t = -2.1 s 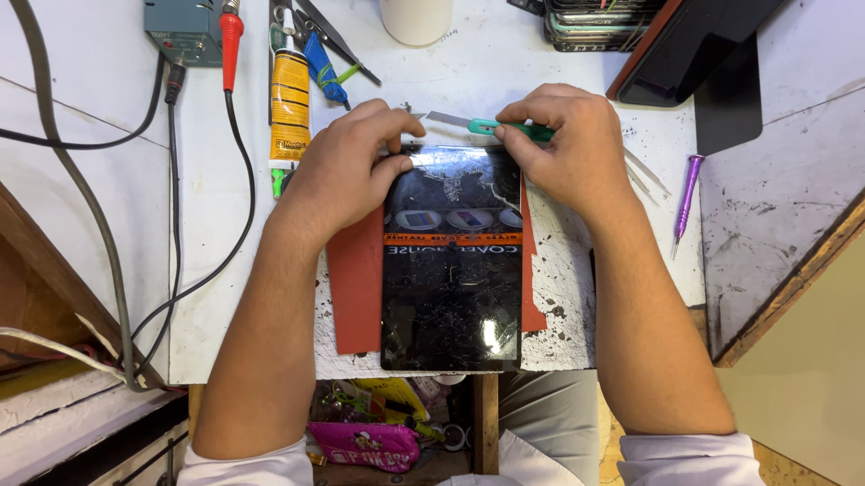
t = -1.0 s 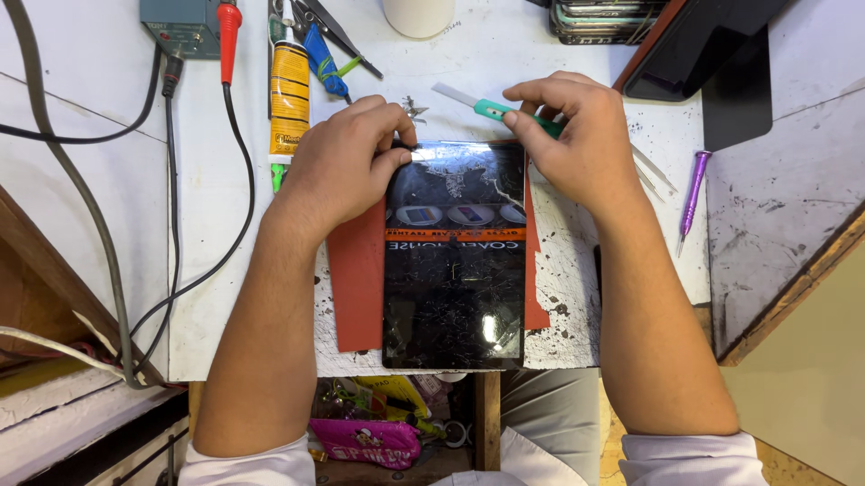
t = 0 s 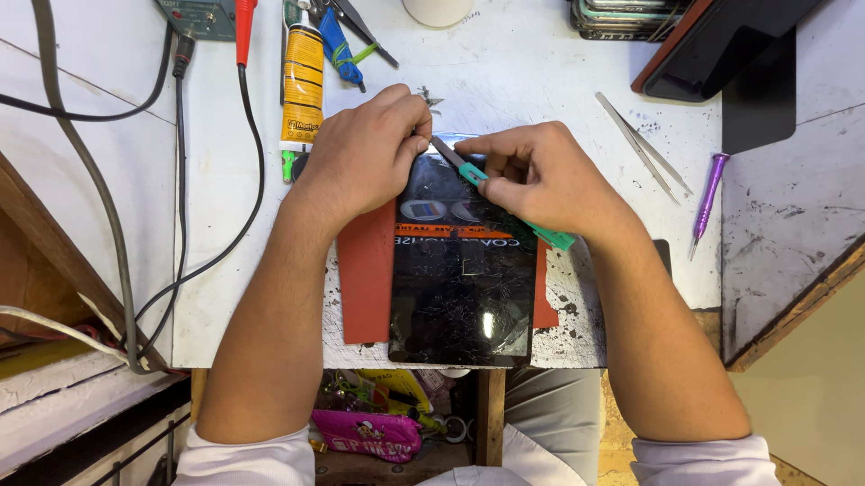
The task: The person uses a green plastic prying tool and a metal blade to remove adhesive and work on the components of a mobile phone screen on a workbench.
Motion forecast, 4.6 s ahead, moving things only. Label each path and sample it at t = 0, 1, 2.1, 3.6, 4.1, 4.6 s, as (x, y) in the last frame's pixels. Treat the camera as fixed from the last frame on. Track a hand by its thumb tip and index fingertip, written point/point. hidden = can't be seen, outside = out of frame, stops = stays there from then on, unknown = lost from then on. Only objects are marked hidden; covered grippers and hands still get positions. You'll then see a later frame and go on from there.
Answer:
green utility knife with metal blade: (497, 192) (493, 206) (489, 206) (492, 215) (518, 198) (497, 202)
right hand: (493, 189)/(459, 150) (487, 199)/(456, 162) (483, 198)/(453, 164) (485, 199)/(450, 172) (509, 185)/(478, 157) (495, 189)/(464, 162)

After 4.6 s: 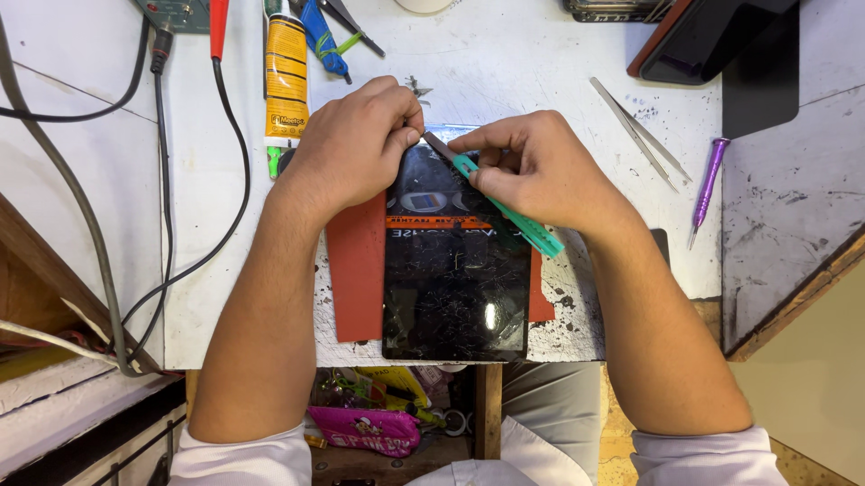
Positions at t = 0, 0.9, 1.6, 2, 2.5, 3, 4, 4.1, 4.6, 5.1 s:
green utility knife with metal blade: (489, 190) (473, 205) (498, 210) (530, 90) (510, 114) (516, 103) stops
left hand: (411, 133)/(407, 131) (413, 134)/(407, 130) (410, 135)/(409, 134) (411, 140)/(411, 135) (411, 130)/(407, 131) (407, 128)/(403, 128) (406, 133)/(406, 133) (408, 132)/(408, 132) (404, 126)/(402, 127) (399, 121)/(397, 119)
right hand: (486, 177)/(454, 149) (463, 193)/(441, 162) (488, 199)/(453, 181) (528, 85)/(518, 40) (467, 133)/(481, 90) (467, 135)/(486, 101) (467, 134)/(489, 118) (468, 135)/(490, 119) (469, 134)/(493, 118) (471, 132)/(492, 126)

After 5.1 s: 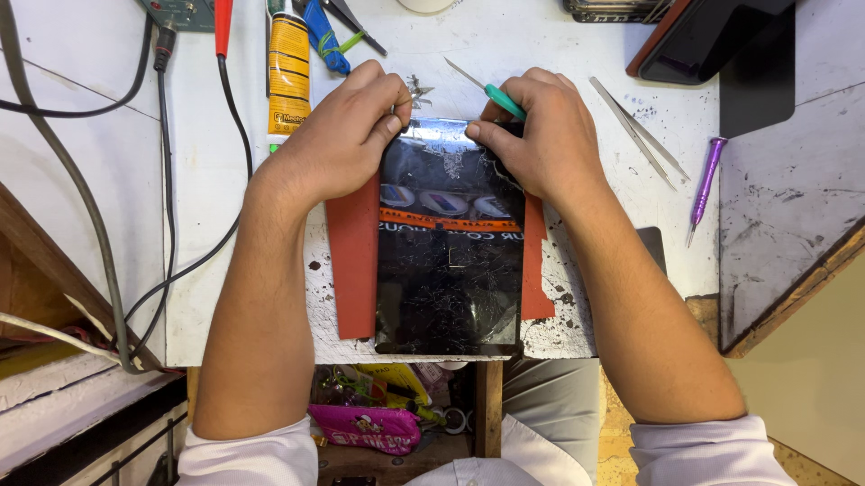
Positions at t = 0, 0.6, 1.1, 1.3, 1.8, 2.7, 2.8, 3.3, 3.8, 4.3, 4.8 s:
green utility knife with metal blade: (514, 108) (517, 107) (518, 107) (524, 93) (535, 86) (546, 74) (529, 79) (502, 82) (484, 101) (483, 93) (476, 111)
left hand: (401, 120)/(399, 119) (393, 93)/(399, 82) (387, 99)/(396, 86) (392, 137)/(400, 110) (397, 149)/(407, 125) (400, 144)/(402, 123) (392, 147)/(395, 122) (379, 116)/(376, 111) (366, 112)/(357, 130) (349, 123)/(340, 147) (365, 126)/(330, 131)
right hand: (471, 133)/(491, 126) (477, 124)/(499, 125) (494, 112)/(511, 110) (505, 99)/(518, 89) (514, 88)/(526, 78) (514, 71)/(522, 59) (505, 83)/(510, 66) (471, 99)/(479, 90) (457, 115)/(466, 93) (457, 110)/(467, 92) (463, 125)/(463, 111)

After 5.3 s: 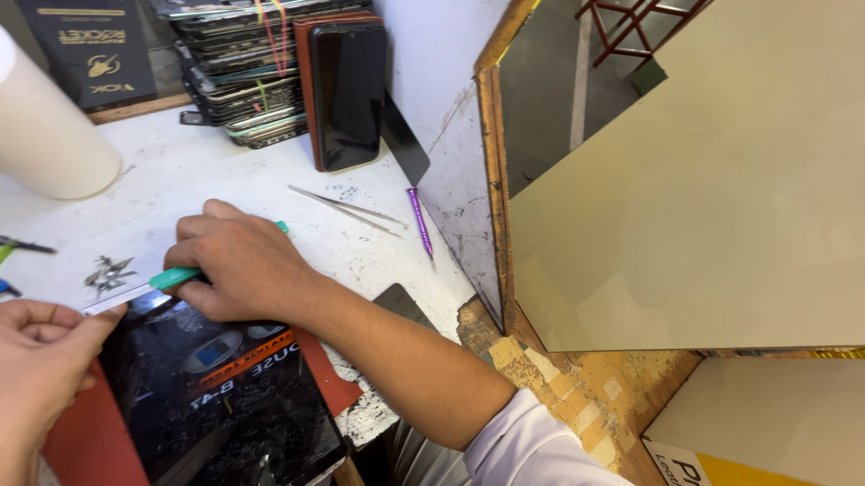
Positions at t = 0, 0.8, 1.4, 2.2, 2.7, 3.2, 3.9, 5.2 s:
green utility knife with metal blade: (189, 271) (185, 262) (183, 264) (183, 262) (180, 263) (182, 263) (180, 261) (198, 248)
black tablet with cracked screen: (211, 389) (212, 386) (222, 382) (236, 379) stops
left hand: (115, 306)/(78, 333) (109, 299)/(80, 330) (115, 304)/(88, 324) (119, 307)/(92, 321) (130, 308)/(99, 322) (126, 309)/(98, 326) (123, 307)/(96, 322) (133, 300)/(108, 316)
right hand: (179, 288)/(178, 278) (162, 289)/(169, 276) (162, 290)/(160, 266) (161, 283)/(160, 264) (159, 286)/(159, 266) (158, 284)/(161, 263) (156, 285)/(162, 263) (185, 267)/(181, 253)

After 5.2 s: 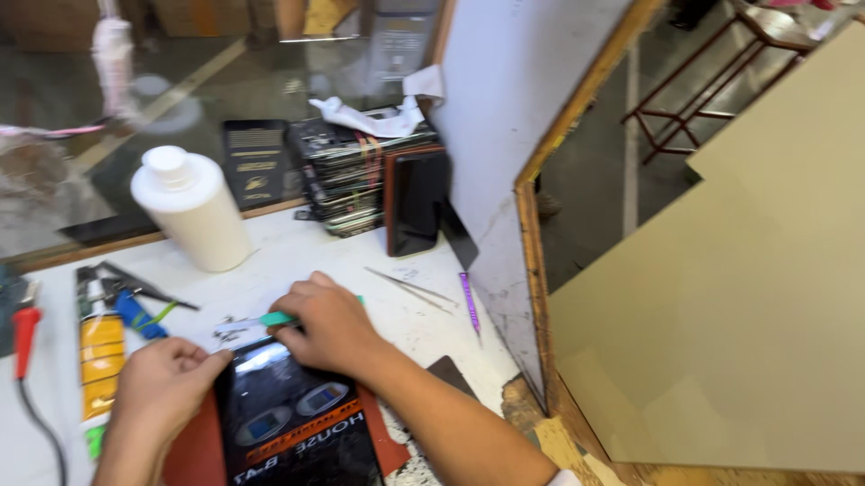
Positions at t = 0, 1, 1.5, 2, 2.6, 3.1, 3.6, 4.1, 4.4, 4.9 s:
left hand: (227, 358)/(206, 369) (210, 355)/(189, 371) (216, 356)/(197, 375) (221, 350)/(204, 370) (223, 352)/(209, 367) (221, 350)/(201, 363) (218, 356)/(210, 364) (204, 349)/(203, 359) (206, 340)/(208, 346) (215, 330)/(206, 339)

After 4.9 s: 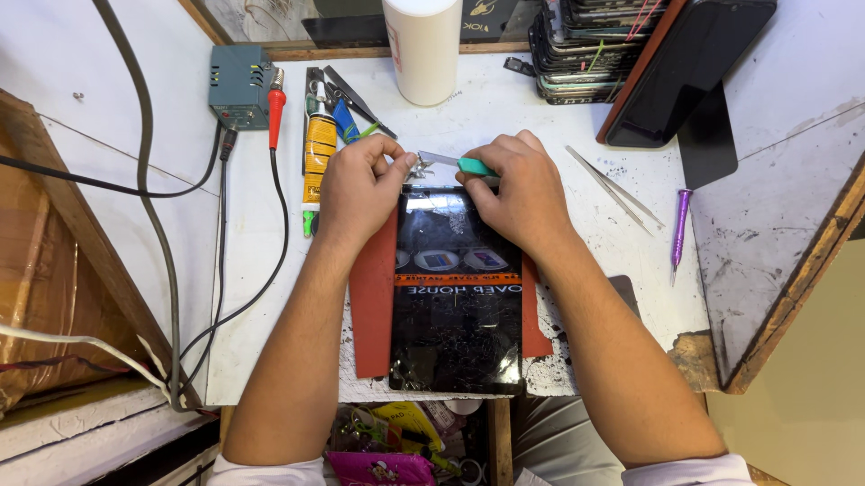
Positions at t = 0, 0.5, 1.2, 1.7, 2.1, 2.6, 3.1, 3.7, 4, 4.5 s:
green utility knife with metal blade: (487, 169) (495, 145) (497, 180) (498, 177) (497, 183) (493, 188) stops
left hand: (412, 158)/(401, 165) (384, 135)/(388, 142) (413, 178)/(414, 159) (419, 198)/(427, 175) (415, 197)/(426, 176) (412, 183)/(421, 152) (408, 188)/(416, 153) stops
right hand: (466, 180)/(468, 169) (480, 149)/(491, 135) (488, 184)/(481, 172) (489, 180)/(483, 170) (489, 184)/(483, 176) (483, 188)/(477, 182) (481, 195)/(477, 186) stops

